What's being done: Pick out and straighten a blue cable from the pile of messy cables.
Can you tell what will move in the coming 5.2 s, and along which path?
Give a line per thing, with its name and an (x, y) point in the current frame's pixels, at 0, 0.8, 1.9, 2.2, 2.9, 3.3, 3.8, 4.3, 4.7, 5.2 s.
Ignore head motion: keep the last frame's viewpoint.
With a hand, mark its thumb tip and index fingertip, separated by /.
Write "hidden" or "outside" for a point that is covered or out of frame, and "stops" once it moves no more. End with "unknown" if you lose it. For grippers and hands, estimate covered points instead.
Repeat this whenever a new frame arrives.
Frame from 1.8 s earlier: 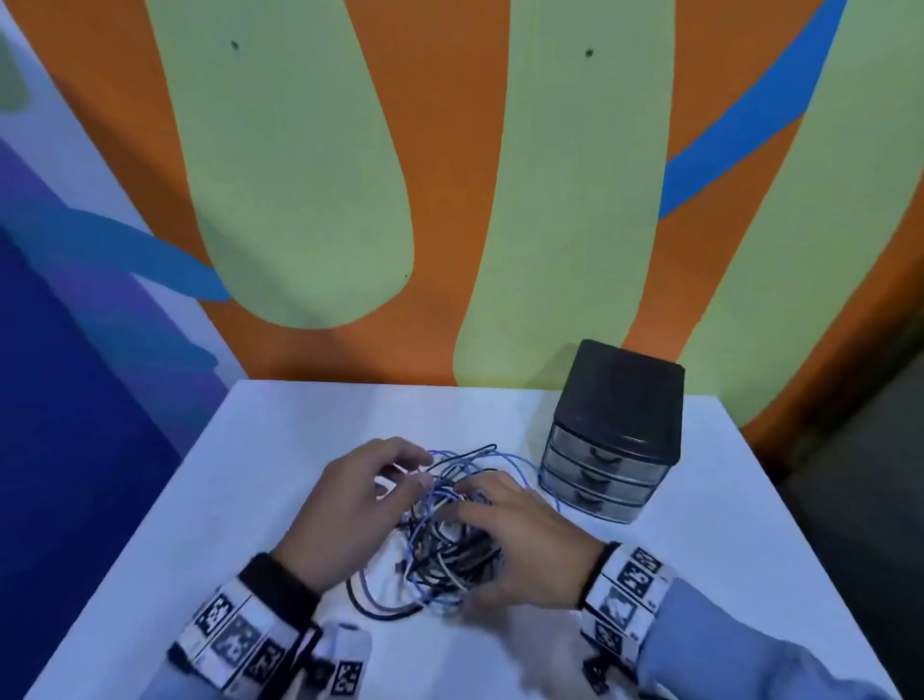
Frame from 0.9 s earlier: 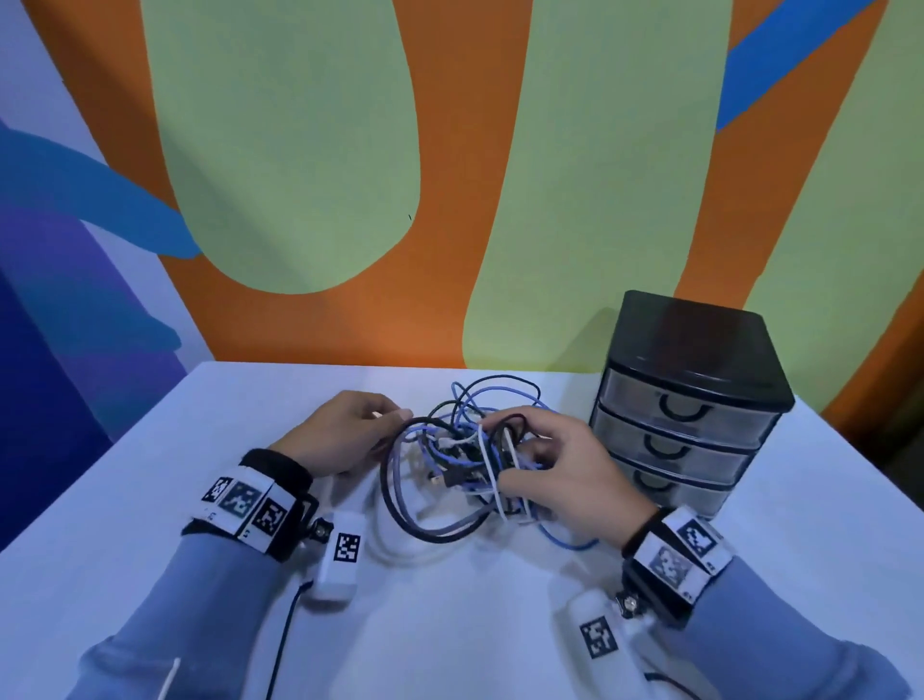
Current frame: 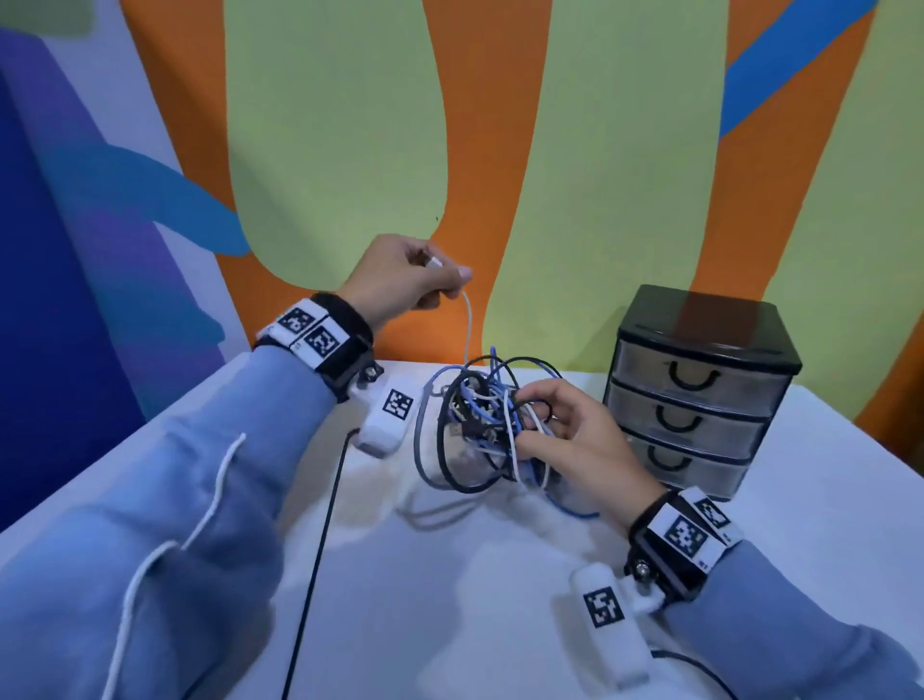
tangled bundle of cables: (485, 423) (496, 447) (522, 454) (524, 456) (520, 465) (519, 471) (519, 468) (507, 466) (507, 469) (492, 490)
blue cable: (491, 407) (493, 435) (512, 439) (514, 441) (510, 446) (517, 457) (513, 448) (508, 445) (507, 444) (502, 479)
left hand: (467, 278)/(454, 283) (414, 364)/(386, 364) (468, 414)/(462, 419) (469, 406)/(473, 411) (475, 430)/(487, 433) (481, 443)/(485, 432) (485, 427)/(483, 426) (476, 421)/(484, 416) (465, 381)/(467, 389) (461, 433)/(457, 442)
right hand: (510, 447)/(512, 406) (539, 441)/(513, 402) (570, 419)/(530, 408) (571, 410)/(519, 399) (538, 425)/(509, 416) (524, 433)/(516, 409) (529, 436)/(518, 409) (521, 435)/(509, 407) (557, 405)/(537, 415) (505, 450)/(540, 419)

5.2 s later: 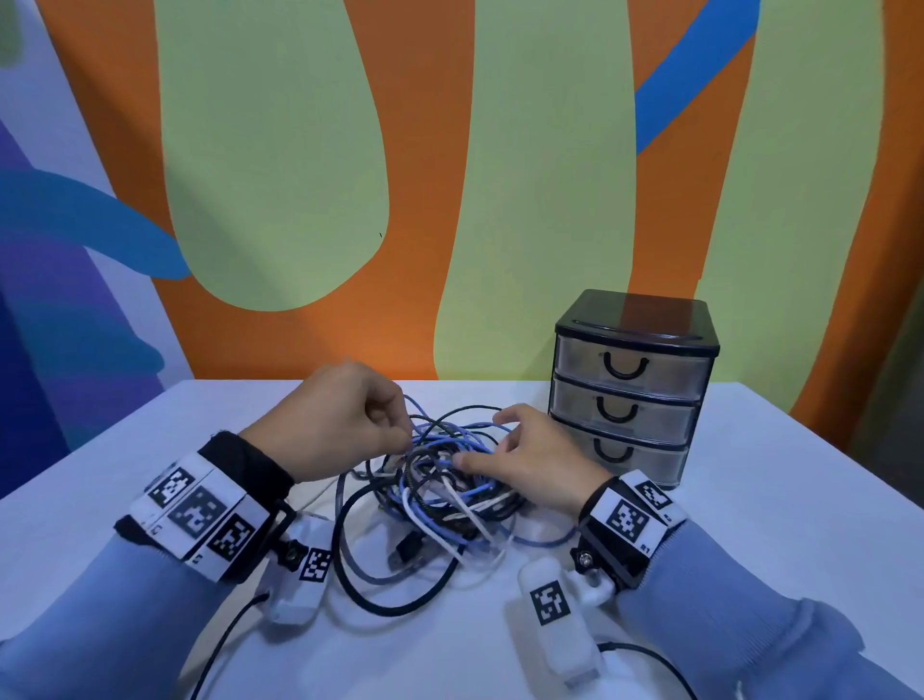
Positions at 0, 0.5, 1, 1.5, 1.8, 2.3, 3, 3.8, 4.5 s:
tangled bundle of cables: (437, 495) (434, 496) (417, 538) (424, 535) (431, 515) (440, 516) (453, 514) (443, 497) (446, 504)
blue cable: (448, 483) (454, 471) (456, 506) (463, 510) (468, 488) (472, 482) (489, 477) (468, 475) (470, 479)
left hand: (403, 438)/(398, 446) (401, 445)/(387, 465) (392, 457)/(386, 472) (418, 448)/(402, 452) (429, 425)/(416, 432) (421, 435)/(419, 435) (429, 430)/(425, 435) (418, 300)/(396, 311) (543, 364)/(517, 392)
right hand: (450, 453)/(488, 423) (464, 413)/(469, 449) (493, 421)/(477, 423) (481, 440)/(451, 429) (475, 445)/(451, 402) (474, 428)/(461, 436) (484, 424)/(465, 425) (484, 403)/(471, 395) (502, 380)/(481, 373)

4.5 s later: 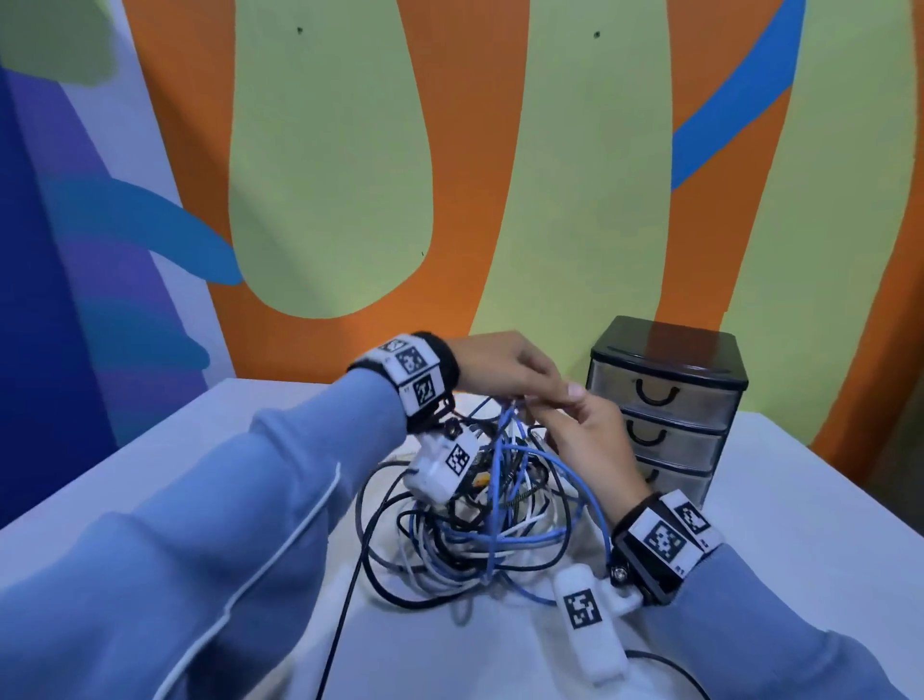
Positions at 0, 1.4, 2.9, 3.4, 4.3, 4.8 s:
tangled bundle of cables: (479, 512) (475, 519) (441, 476) (437, 487) (449, 489) (447, 499)
blue cable: (505, 491) (548, 446) (487, 402) (443, 438) (427, 421) (452, 461)
left hand: (579, 388)/(553, 413) (520, 513)/(545, 443) (430, 324)/(430, 349) (313, 301)/(343, 336) (440, 354)/(444, 348) (424, 419)/(402, 424)
right hand: (538, 400)/(519, 393) (551, 390)/(567, 346) (529, 428)/(513, 417) (557, 425)/(527, 428) (484, 447)/(457, 421) (511, 375)/(504, 406)

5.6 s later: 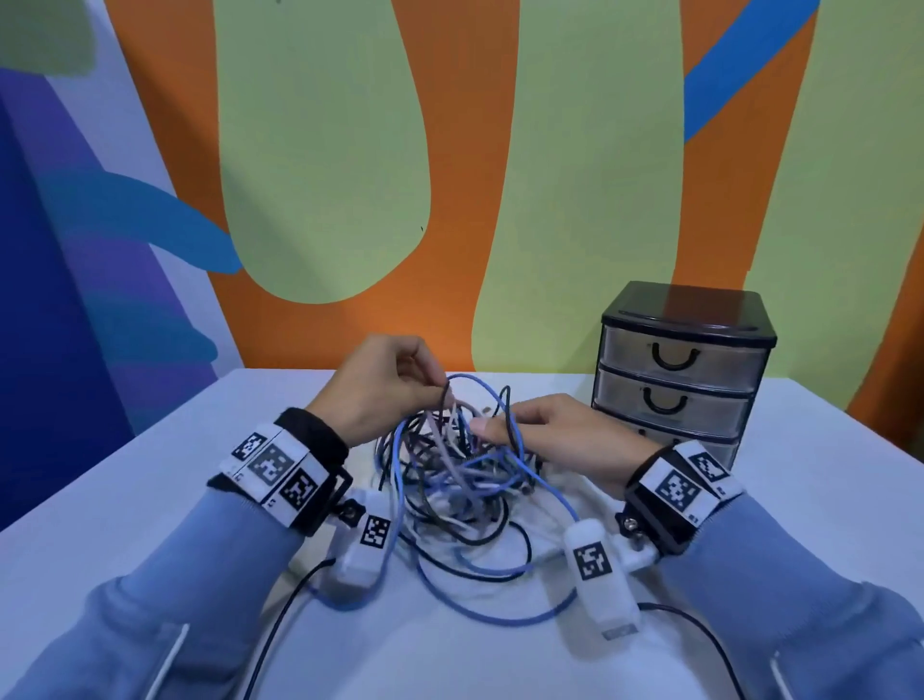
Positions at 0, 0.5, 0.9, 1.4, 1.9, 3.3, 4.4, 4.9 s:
tangled bundle of cables: (452, 473) (481, 445) (490, 445) (485, 448) (485, 457) (482, 471) (448, 459) (472, 458)
blue cable: (484, 462) (514, 450) (519, 448) (515, 449) (514, 454) (503, 404) (482, 325) (463, 307)
left hand: (450, 402)/(435, 389) (471, 381)/(456, 356) (451, 375)/(451, 365) (457, 386)/(451, 383) (469, 384)/(464, 379) (486, 370)/(455, 373) (389, 279)/(389, 266) (339, 271)/(341, 272)
right hand: (470, 421)/(497, 456) (509, 386)/(497, 386) (544, 401)/(548, 388) (522, 388)/(545, 384) (502, 370)/(493, 387) (539, 350)/(532, 364) (531, 351)/(517, 405) (533, 358)/(514, 377)

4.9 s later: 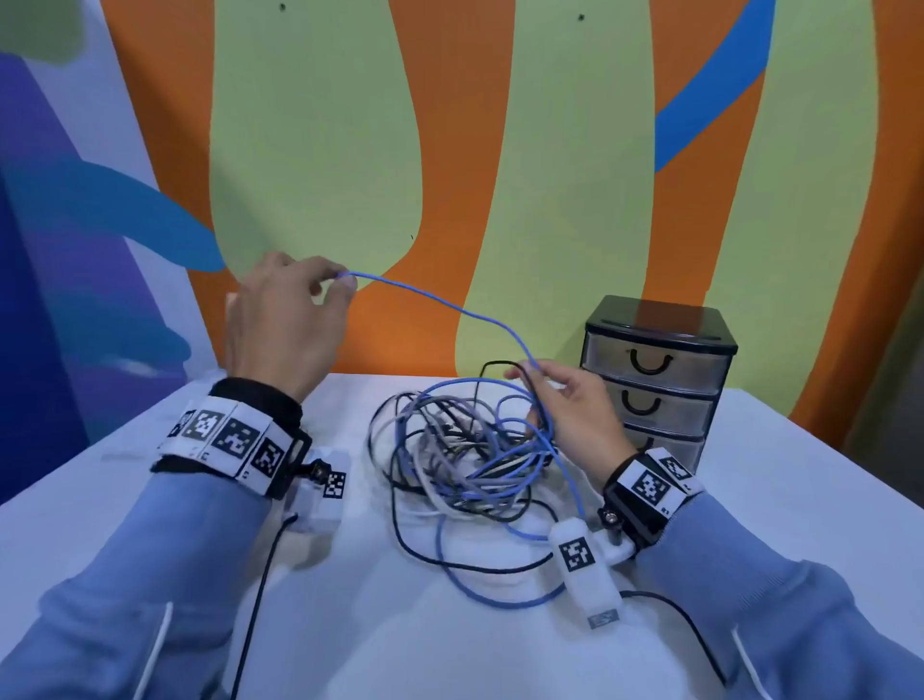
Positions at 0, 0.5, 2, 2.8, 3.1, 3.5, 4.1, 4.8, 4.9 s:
tangled bundle of cables: (465, 455) (509, 418) (461, 448) (472, 457) (453, 474) (486, 397) (480, 442) stops
blue cable: (462, 310) (505, 280) (468, 335) (477, 435) (461, 412) (468, 340) (470, 420) (473, 388) (478, 375)
left hand: (345, 271)/(343, 272) (454, 333)/(479, 267) (388, 339)/(419, 295) (478, 359)/(443, 386) (474, 303)/(461, 343) (396, 223)/(408, 269) (470, 367)/(417, 412) (452, 355)/(441, 374) (446, 318)/(442, 345)
right hand: (526, 360)/(506, 378) (558, 295)/(544, 295) (556, 419)/(504, 425) (496, 358)/(504, 438) (443, 451)/(434, 405) (459, 416)/(476, 373) (461, 427)/(511, 413) (466, 416)/(503, 380) (469, 394)/(489, 382)

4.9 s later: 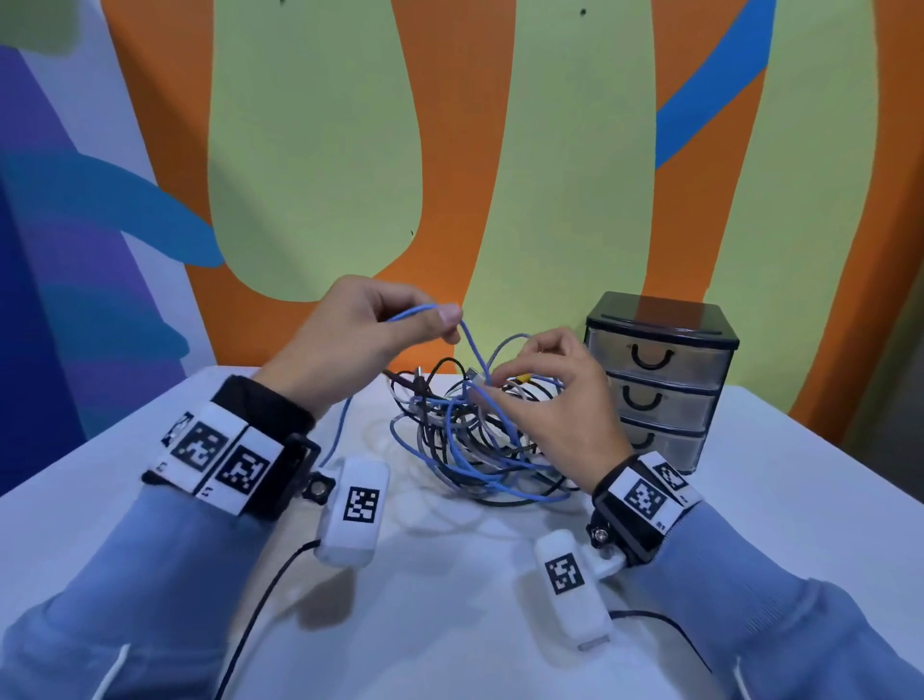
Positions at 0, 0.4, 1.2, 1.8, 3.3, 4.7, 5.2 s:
tangled bundle of cables: (476, 437) (474, 426) (502, 415) (498, 410) (472, 410) (459, 460) (459, 460)
blue cable: (479, 368) (487, 292) (512, 357) (522, 379) (495, 365) (523, 230) (532, 152)
left hand: (447, 310)/(443, 337) (446, 295)/(431, 269) (440, 388)/(442, 402) (449, 370)/(442, 363) (369, 269)/(349, 305) (449, 185)/(422, 211) (369, 114)/(324, 159)
right hand: (470, 387)/(490, 375) (506, 346)/(507, 362) (551, 344)/(541, 360) (529, 374)/(524, 385) (571, 335)/(547, 351) (586, 291)/(610, 336) (651, 183)/(651, 256)

